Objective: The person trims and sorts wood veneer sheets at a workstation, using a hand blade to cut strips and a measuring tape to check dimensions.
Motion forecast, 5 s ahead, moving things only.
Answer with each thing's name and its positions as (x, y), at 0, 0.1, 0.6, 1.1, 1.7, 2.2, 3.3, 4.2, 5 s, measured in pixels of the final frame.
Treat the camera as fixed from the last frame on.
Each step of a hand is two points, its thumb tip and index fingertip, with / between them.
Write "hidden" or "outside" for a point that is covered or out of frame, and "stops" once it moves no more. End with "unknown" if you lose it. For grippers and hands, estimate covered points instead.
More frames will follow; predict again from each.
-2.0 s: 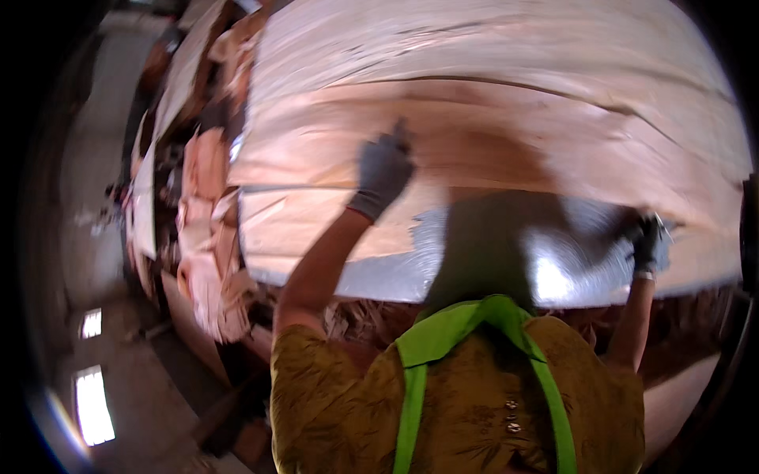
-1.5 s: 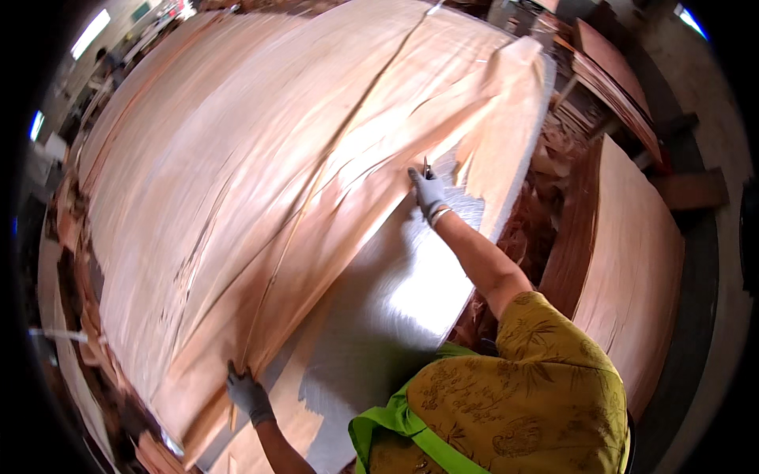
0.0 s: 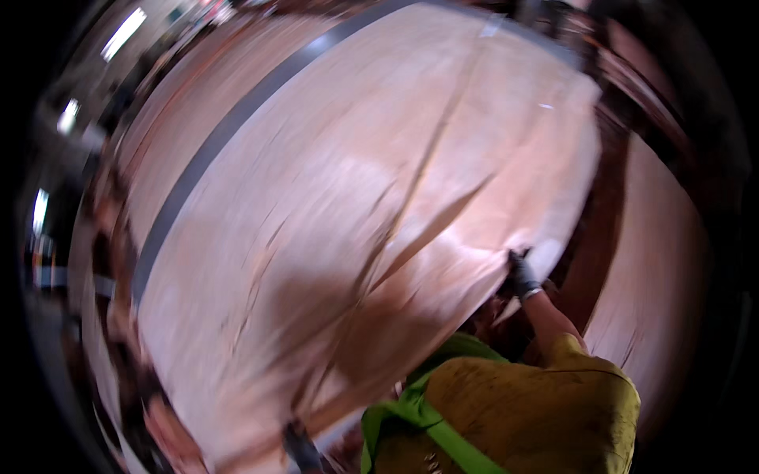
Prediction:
large wood veneer sheet: (356, 219) (343, 226) (327, 281) (296, 296) stops
long bamboo stick: (415, 190) (410, 218) (412, 260) (296, 166) stops
dark hand blade: (523, 254) (534, 252) (566, 216) (449, 266) (369, 435) (349, 437) (328, 445) (338, 453) (213, 459)
tapered veneer patch piece: hidden hidden hidden (299, 434) (289, 442) (271, 447) outside (169, 460) (189, 423)
triangular veneer piece: (391, 314) (381, 344) (341, 411) hidden hidden (264, 464) (298, 444) outside (274, 470)
left hand: (311, 440)/(308, 425) (311, 433)/(307, 423) (327, 439)/(304, 425) (325, 466)/(332, 466) (313, 468)/(313, 466) outside unknown
right hand: (512, 251)/(505, 253) (520, 250)/(509, 253) (553, 220)/(553, 219) (448, 276)/(445, 266) (371, 435)/(346, 424) (349, 433)/(348, 431) (335, 460)/(326, 442) (334, 458)/(334, 449) (229, 465)/(237, 448)

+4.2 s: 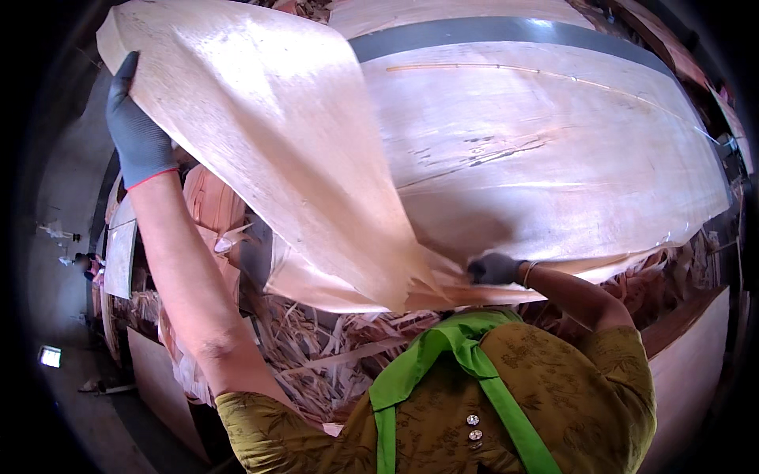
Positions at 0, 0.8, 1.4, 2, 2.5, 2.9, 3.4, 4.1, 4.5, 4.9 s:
dark hand blade: (472, 273) (609, 78) (585, 61) (542, 123) (551, 109) (493, 140) (397, 162) (386, 153) (485, 135) (554, 146)
tapered veneer patch piece: (279, 136) (421, 100) (468, 101) (462, 177) (474, 168) (463, 166) (466, 164) (482, 157) (471, 191) (484, 169)
triangular veneer piece: (356, 290) (337, 262) stops
left hand: (138, 75)/(142, 54) (235, 91)/(240, 82) (368, 153)/(372, 167) (380, 218)/(367, 223) (407, 200)/(386, 190) (447, 169)/(431, 151) (385, 180)/(376, 175) (394, 162)/(382, 151) (389, 171)/(378, 156) (386, 172)/(377, 158)
right hand: (467, 273)/(467, 269) (593, 97)/(587, 103) (585, 70)/(587, 64) (548, 128)/(549, 124) (557, 112)/(557, 110) (504, 141)/(503, 138) (404, 161)/(403, 161) (396, 155)/(396, 156) (487, 133)/(489, 137) (555, 144)/(553, 145)

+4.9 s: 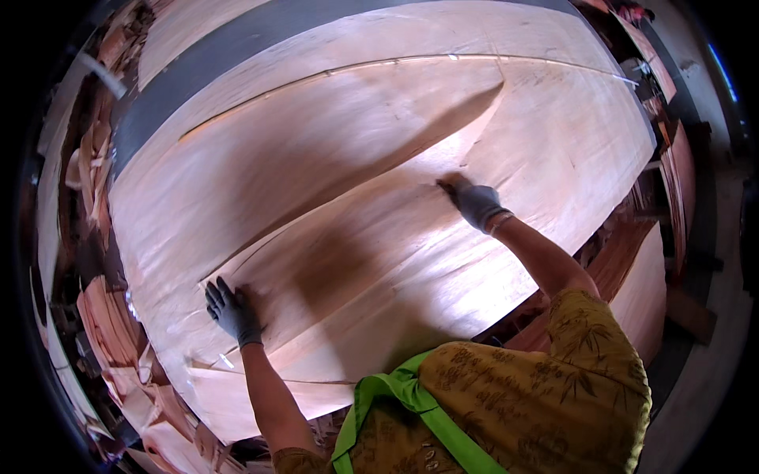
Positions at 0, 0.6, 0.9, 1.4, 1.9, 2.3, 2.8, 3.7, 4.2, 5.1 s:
dark hand blade: (446, 186) (286, 262) (275, 263) (214, 284) (272, 311) (282, 302) (398, 231) (441, 154) (482, 141) (487, 230)
tapered veneer patch piece: (350, 237) (305, 262) (314, 264) (301, 272) (303, 270) (325, 258) (338, 247) (329, 250) (342, 247) (335, 264)
thin veneer offcut strip: hidden hidden hidden hidden hidden hidden (322, 204) (328, 191) (358, 190) (498, 346)
left hand: (235, 290)/(217, 278) (243, 282)/(219, 271) (252, 304)/(236, 292) (235, 302)/(212, 294) (230, 305)/(210, 294) (265, 316)/(247, 302) (265, 319)/(252, 301) (263, 320)/(251, 302) (262, 321)/(250, 304) (267, 311)/(254, 298)
right hand: (448, 186)/(444, 182) (306, 265)/(303, 253) (285, 272)/(285, 263) (225, 296)/(229, 288) (284, 312)/(286, 305) (298, 306)/(296, 298) (399, 227)/(403, 230) (461, 152)/(452, 147) (494, 148)/(493, 141) (485, 242)/(488, 236)

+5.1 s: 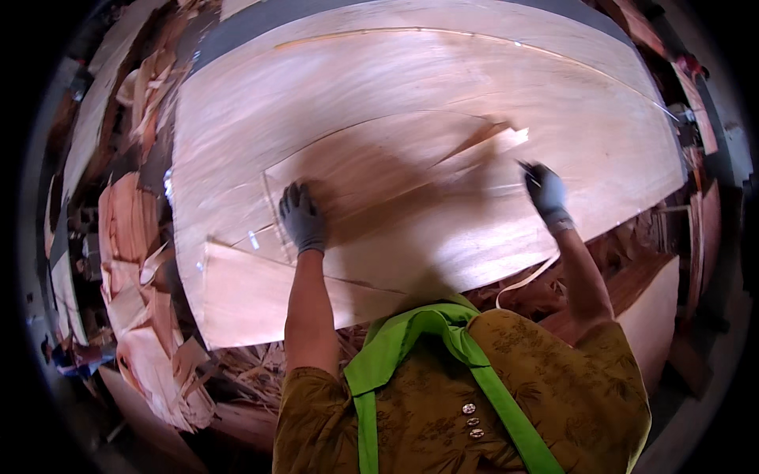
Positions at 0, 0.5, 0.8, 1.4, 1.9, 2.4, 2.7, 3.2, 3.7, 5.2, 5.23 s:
dark hand blade: (527, 168) (389, 142) (382, 140) (381, 142) (366, 97) hidden hidden (367, 95) (355, 153) (296, 239) (304, 238)
tapered veneer patch piece: (391, 166) (372, 162) (365, 159) (368, 154) (356, 157) stops
long veneer offcut strip: hidden (349, 217) (344, 218) (321, 262) (308, 397) hidden hidden hidden hidden hidden hidden
white perforated tape strip: outside outside outside outside outside hidden outside (322, 66) (329, 146) (296, 236) (301, 234)
left hand: (311, 202)/(303, 185) (323, 236)/(312, 214) (306, 251)/(301, 237) (234, 326)/(229, 319) (254, 393)/(250, 395) (167, 278)/(148, 276) (169, 72)/(156, 54) outside outside (269, 193)/(283, 180) (271, 193)/(284, 177)
right hand: (524, 178)/(526, 175) (392, 167)/(398, 159) (386, 167)/(393, 156) (386, 162)/(391, 154) (368, 105)/(371, 106) unknown

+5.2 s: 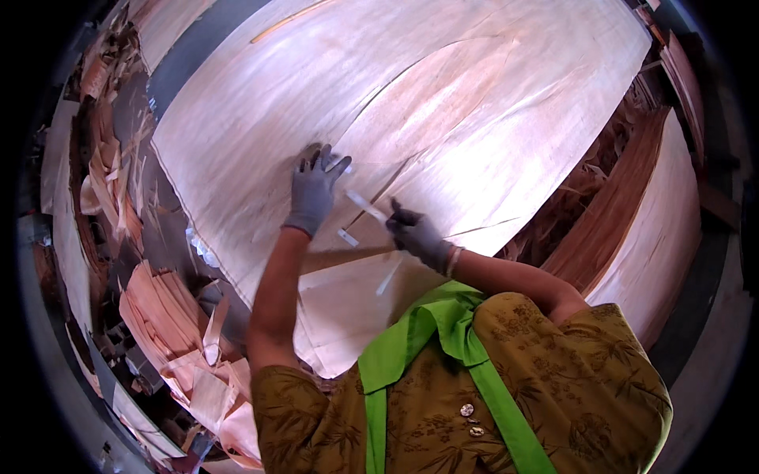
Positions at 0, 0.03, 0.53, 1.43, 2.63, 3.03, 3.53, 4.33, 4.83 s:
dark hand blade: (396, 210) (406, 205) (463, 140) (438, 200) (454, 46) (479, 40) (463, 30) (515, 37) (508, 14)
white perforated tape strip: (377, 213) (383, 208) (436, 153) (414, 204) (424, 64) (457, 78) (447, 78) (500, 70) (486, 31)
left hand: (336, 180)/(347, 157) (340, 178)/(349, 154) (401, 170)/(397, 160) (409, 170)/(426, 151) (403, 86)/(411, 63) (441, 65)/(448, 51) (443, 60)/(449, 42) (489, 58)/(498, 49) (472, 30)/(479, 11)
right hand: (388, 222)/(384, 220) (395, 217)/(391, 212) (448, 159)/(443, 162) (427, 215)/(428, 224) (448, 56)/(441, 53) (471, 49)/(472, 56) (458, 42)/(461, 49) (509, 49)/(511, 55) (503, 22)/(502, 26)

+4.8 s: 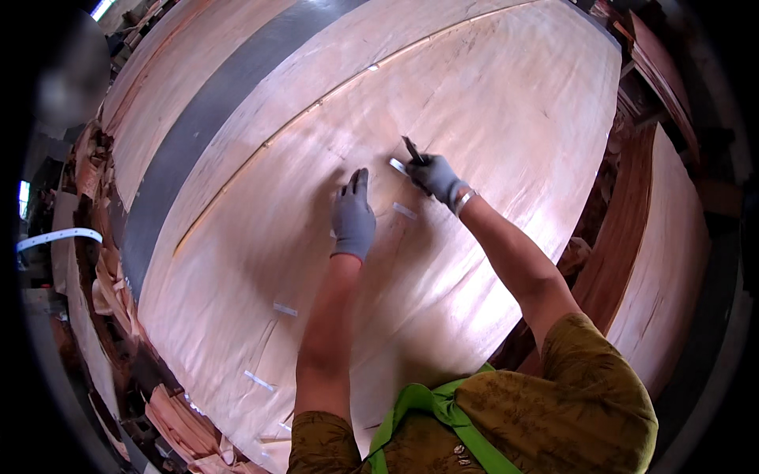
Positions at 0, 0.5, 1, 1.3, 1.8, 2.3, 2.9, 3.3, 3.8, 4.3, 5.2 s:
long bamboo stick: (338, 88) (338, 88) (338, 88) (338, 88) (338, 88) (338, 88) (338, 88) (338, 88) (338, 88) (338, 88) (337, 107)
dark hand blade: (412, 149) (394, 160) (374, 262) (381, 262) (437, 359) (303, 462) (296, 461) (253, 449) (278, 419) (279, 442) (185, 236)
triangular veneer piece: (276, 453) (276, 453) (276, 453) (276, 453) (323, 466) outside (305, 466) stops
white perforated tape strip: (400, 167) (396, 164) (379, 283) hidden hidden hidden hidden hidden hidden hidden hidden
left hand: (363, 202)/(367, 171) (386, 178)/(387, 167) (369, 296)/(367, 276) (384, 303)/(384, 288) (291, 445)/(264, 451) outside outside outside (225, 471)/(221, 466) (178, 405)/(175, 396) (157, 303)/(151, 282)
right hand: (405, 168)/(407, 173) (399, 163)/(404, 165) (387, 275)/(386, 269) (395, 273)/(398, 257) (441, 367)/(443, 366) (312, 468)/(313, 460) (302, 462)/(310, 467) (258, 450)/(264, 454) (272, 415)/(273, 418) (273, 438)/(272, 441) (183, 243)/(193, 246)

